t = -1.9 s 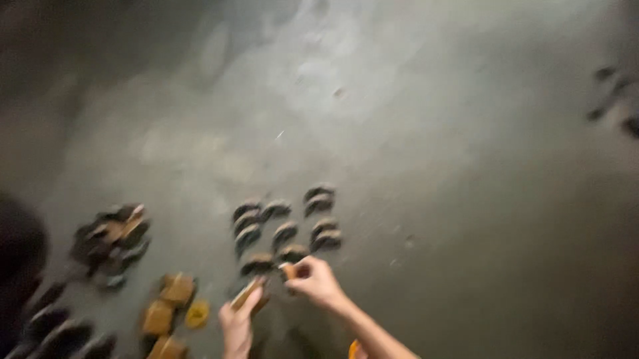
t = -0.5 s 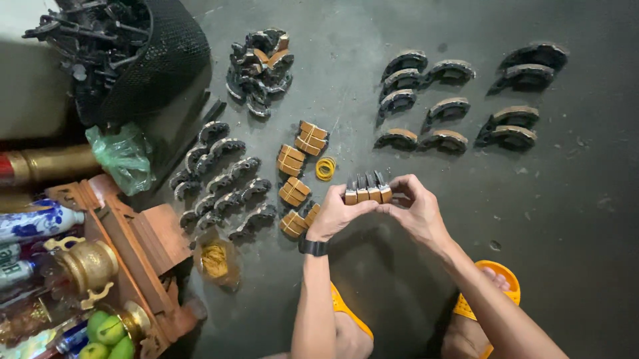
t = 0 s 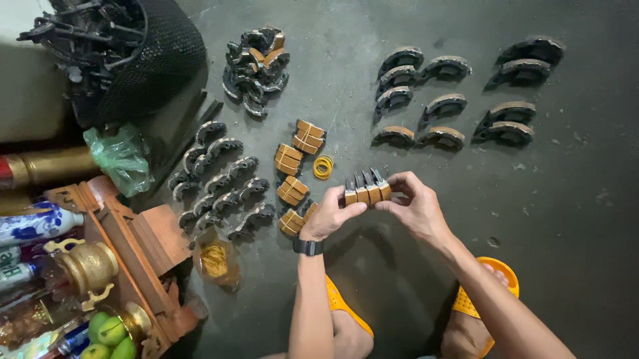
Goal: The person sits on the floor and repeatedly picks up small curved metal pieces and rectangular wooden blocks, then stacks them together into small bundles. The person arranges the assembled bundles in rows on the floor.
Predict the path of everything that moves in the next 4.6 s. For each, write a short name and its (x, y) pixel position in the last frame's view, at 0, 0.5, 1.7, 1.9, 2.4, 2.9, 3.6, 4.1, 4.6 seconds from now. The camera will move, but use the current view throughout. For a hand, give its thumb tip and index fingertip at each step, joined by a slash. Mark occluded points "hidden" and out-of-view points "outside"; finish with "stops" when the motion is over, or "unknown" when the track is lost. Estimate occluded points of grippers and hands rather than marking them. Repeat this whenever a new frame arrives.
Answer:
curved brake shoe with tan lining: (350, 193) (349, 191) (350, 193) (369, 178) (359, 172) (369, 176) (371, 177) (377, 196) (375, 202)
curved brake shoe with tan lining: (362, 191) (362, 188) (363, 189) (383, 177) (369, 168) (382, 172) (393, 178) (387, 181) (389, 184)
curved brake shoe with tan lining: (374, 189) (375, 187) (375, 188) (399, 180) (381, 171) (400, 173) (415, 178) (444, 173) (423, 159)
curved brake shoe with tan lining: (384, 187) (387, 186) (388, 188) (419, 181) (407, 186) (417, 172) (436, 177) (466, 171) (450, 161)
left hand: (370, 203)/(367, 200) (360, 178)/(370, 183) (359, 176)/(366, 178) (388, 180)/(383, 172) (383, 172)/(388, 170) (383, 164)/(388, 165) (387, 170)/(391, 174) (373, 176)/(383, 174) (396, 178)/(394, 177)
right hand: (374, 208)/(389, 184) (391, 184)/(388, 175) (393, 181)/(394, 174) (395, 201)/(410, 172) (414, 195)/(414, 182) (404, 195)/(410, 170) (431, 188)/(434, 170) (455, 185)/(462, 160) (419, 180)/(443, 147)

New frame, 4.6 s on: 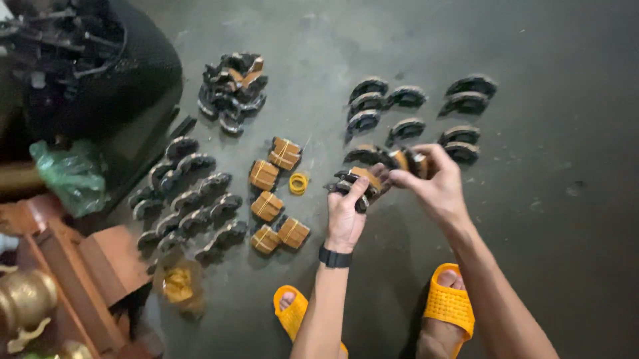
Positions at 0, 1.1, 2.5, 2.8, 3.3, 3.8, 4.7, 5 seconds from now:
curved brake shoe with tan lining: (351, 197) (354, 211) (338, 215) (336, 219) (331, 223) (340, 221) (346, 224) (346, 226)
curved brake shoe with tan lining: (363, 181) (358, 194) (345, 200) (343, 202) (339, 206) (348, 205) (350, 210) (350, 216)
curved brake shoe with tan lining: (391, 162) (363, 179) (354, 185) (351, 188) (348, 192) (355, 190) (351, 203) (351, 207)
curved brake shoe with tan lining: (413, 163) (381, 170) (372, 172) (372, 174) (376, 174) (381, 179) (383, 183) (388, 184)
left hand: (370, 175)/(367, 175) (311, 198)/(340, 188) (287, 211)/(324, 200) (286, 213)/(323, 198) (288, 217)/(320, 200) (304, 209)/(331, 195) (343, 203)/(345, 193) (342, 207)/(345, 195)
right hand: (388, 179)/(407, 151) (373, 179)/(372, 166) (386, 169)/(374, 156) (387, 170)/(374, 157) (373, 182)/(370, 166) (364, 195)/(370, 175) (391, 189)/(392, 173) (382, 204)/(385, 199)

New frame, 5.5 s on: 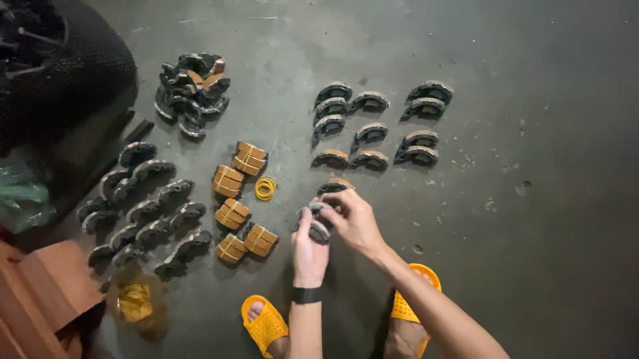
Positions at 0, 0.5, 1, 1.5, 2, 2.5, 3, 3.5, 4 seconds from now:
curved brake shoe with tan lining: (316, 231) (305, 196) (302, 187) (300, 188) (303, 191) (292, 195) (298, 199) (302, 202) (307, 197)
curved brake shoe with tan lining: (306, 205) (309, 183) (308, 171) (305, 172) (309, 175) (298, 178) (304, 183) (307, 190) (313, 183)
curved brake shoe with tan lining: (321, 209) (337, 202) stops
curved brake shoe with tan lining: (330, 159) (330, 159) (330, 159) (330, 159) (330, 159) (330, 159) (324, 160) (334, 145) (317, 126)
left hand: (305, 205)/(314, 201) (299, 172)/(306, 166) (287, 166)/(302, 157) (283, 167)/(299, 156) (286, 170)/(301, 158) (275, 175)/(289, 163) (282, 176)/(294, 168) (286, 181)/(299, 173) (293, 176)/(307, 167)
right hand: (320, 211)/(322, 200) (365, 187)/(364, 181) (401, 160)/(402, 152) (380, 177)/(390, 165) (393, 133)/(393, 119) (350, 158)/(352, 136) (328, 171)/(334, 157) (341, 150)/(343, 143) (366, 175)/(366, 168)

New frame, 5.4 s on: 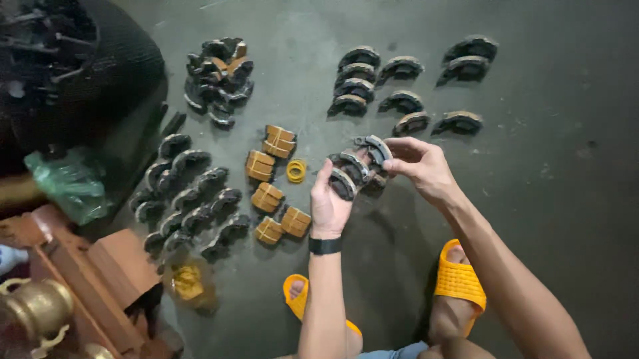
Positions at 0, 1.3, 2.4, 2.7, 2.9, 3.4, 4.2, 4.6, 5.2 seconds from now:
curved brake shoe with tan lining: (341, 183) (344, 178) (341, 181) (332, 180) (335, 182) (346, 189) (343, 211) stops
curved brake shoe with tan lining: (352, 167) (363, 170) (354, 167) (339, 164) (343, 167) (352, 172) (351, 193) stops
curved brake shoe with tan lining: (375, 150) (395, 152) (391, 148) (467, 79) (469, 94) stops
curved brake shoe with tan lining: (465, 68) (465, 68) (465, 68) (465, 68) (465, 68) (432, 70) (365, 171) (364, 172) (359, 177)
left hand: (323, 160)/(348, 148) (325, 157)/(341, 159) (348, 165)/(350, 160) (323, 163)/(334, 152) (317, 169)/(336, 153) (320, 181)/(342, 157) (319, 205)/(331, 190) (320, 200)/(335, 184) (320, 200)/(335, 186)
right hand: (378, 165)/(385, 140) (377, 163)/(391, 147) (384, 160)/(393, 143) (464, 90)/(474, 81) (464, 69)/(469, 59) (443, 76)/(454, 67) (368, 185)/(363, 164) (369, 182)/(363, 164) (366, 191)/(361, 166)

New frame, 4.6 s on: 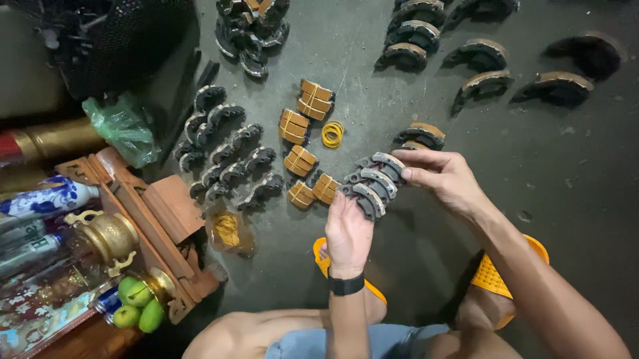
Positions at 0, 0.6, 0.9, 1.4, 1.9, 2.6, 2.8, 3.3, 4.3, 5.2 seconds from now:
curved brake shoe with tan lining: (366, 200) (366, 199) (365, 199) (350, 200) (351, 196) (355, 195) (354, 197) (355, 196) (356, 199) (377, 177)
curved brake shoe with tan lining: (377, 182) (376, 182) (375, 184) (356, 182) (358, 181) (365, 178) (364, 180) (365, 181) (366, 184) (418, 166)
curved brake shoe with tan lining: (411, 148) (411, 148) (411, 148) (411, 148) (407, 150) (375, 162) (373, 164) (403, 119) (405, 128) (405, 128)
curved brake shoe with tan lining: (420, 135) (420, 135) (420, 135) (420, 135) (420, 135) (420, 135) (420, 135) (420, 135) (384, 168) (432, 167)
curved brake shoe with tan lining: (389, 166) (389, 165) (386, 164) (410, 84) (412, 89) stops
left hand: (338, 190)/(359, 172) (340, 188)/(360, 172) (357, 181)/(363, 180) (339, 177)/(341, 165) (320, 182)/(345, 163) (324, 185)/(345, 168) (325, 186)/(345, 168) (324, 183)/(350, 163) (328, 183)/(347, 176) (368, 149)/(380, 161)
right hand: (399, 174)/(395, 150) (396, 181)/(395, 150) (389, 176)/(396, 150) (419, 108)/(421, 93) (427, 139)/(437, 133) (387, 172)/(393, 155) (390, 174)/(393, 158) (413, 130)/(415, 122) (384, 188)/(394, 159) (399, 181)/(414, 161)

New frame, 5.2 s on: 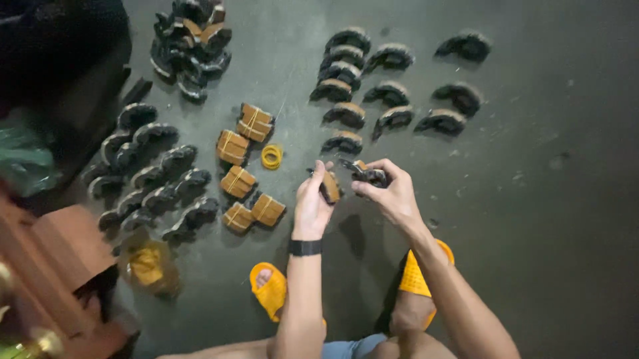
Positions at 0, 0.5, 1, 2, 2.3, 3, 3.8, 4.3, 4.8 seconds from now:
curved brake shoe with tan lining: (329, 187) (372, 182) (351, 168) (376, 182) (377, 181) (356, 176) (367, 176) (371, 190) (256, 92)
curved brake shoe with tan lining: (365, 177) (387, 179) (364, 166) (390, 180) (392, 178) (369, 175) (380, 174) (382, 185) (367, 200)
curved brake shoe with tan lining: (377, 177) (404, 182) (381, 172) (414, 191) (411, 186) (384, 180) (395, 177) (394, 192) (368, 190)
left hand: (321, 161)/(332, 173) (378, 163)/(393, 160) (365, 164)/(366, 164) (396, 194)/(403, 177) (411, 199)/(402, 197) (381, 187)/(374, 186) (390, 189)/(383, 187) (389, 193)/(373, 203) (278, 100)/(265, 101)
right hand: (350, 189)/(362, 172) (389, 187)/(394, 171) (379, 188)/(387, 163) (400, 198)/(407, 181) (394, 200)/(405, 181) (370, 200)/(383, 179) (382, 197)/(392, 176) (380, 206)/(393, 171) (378, 205)/(372, 172)

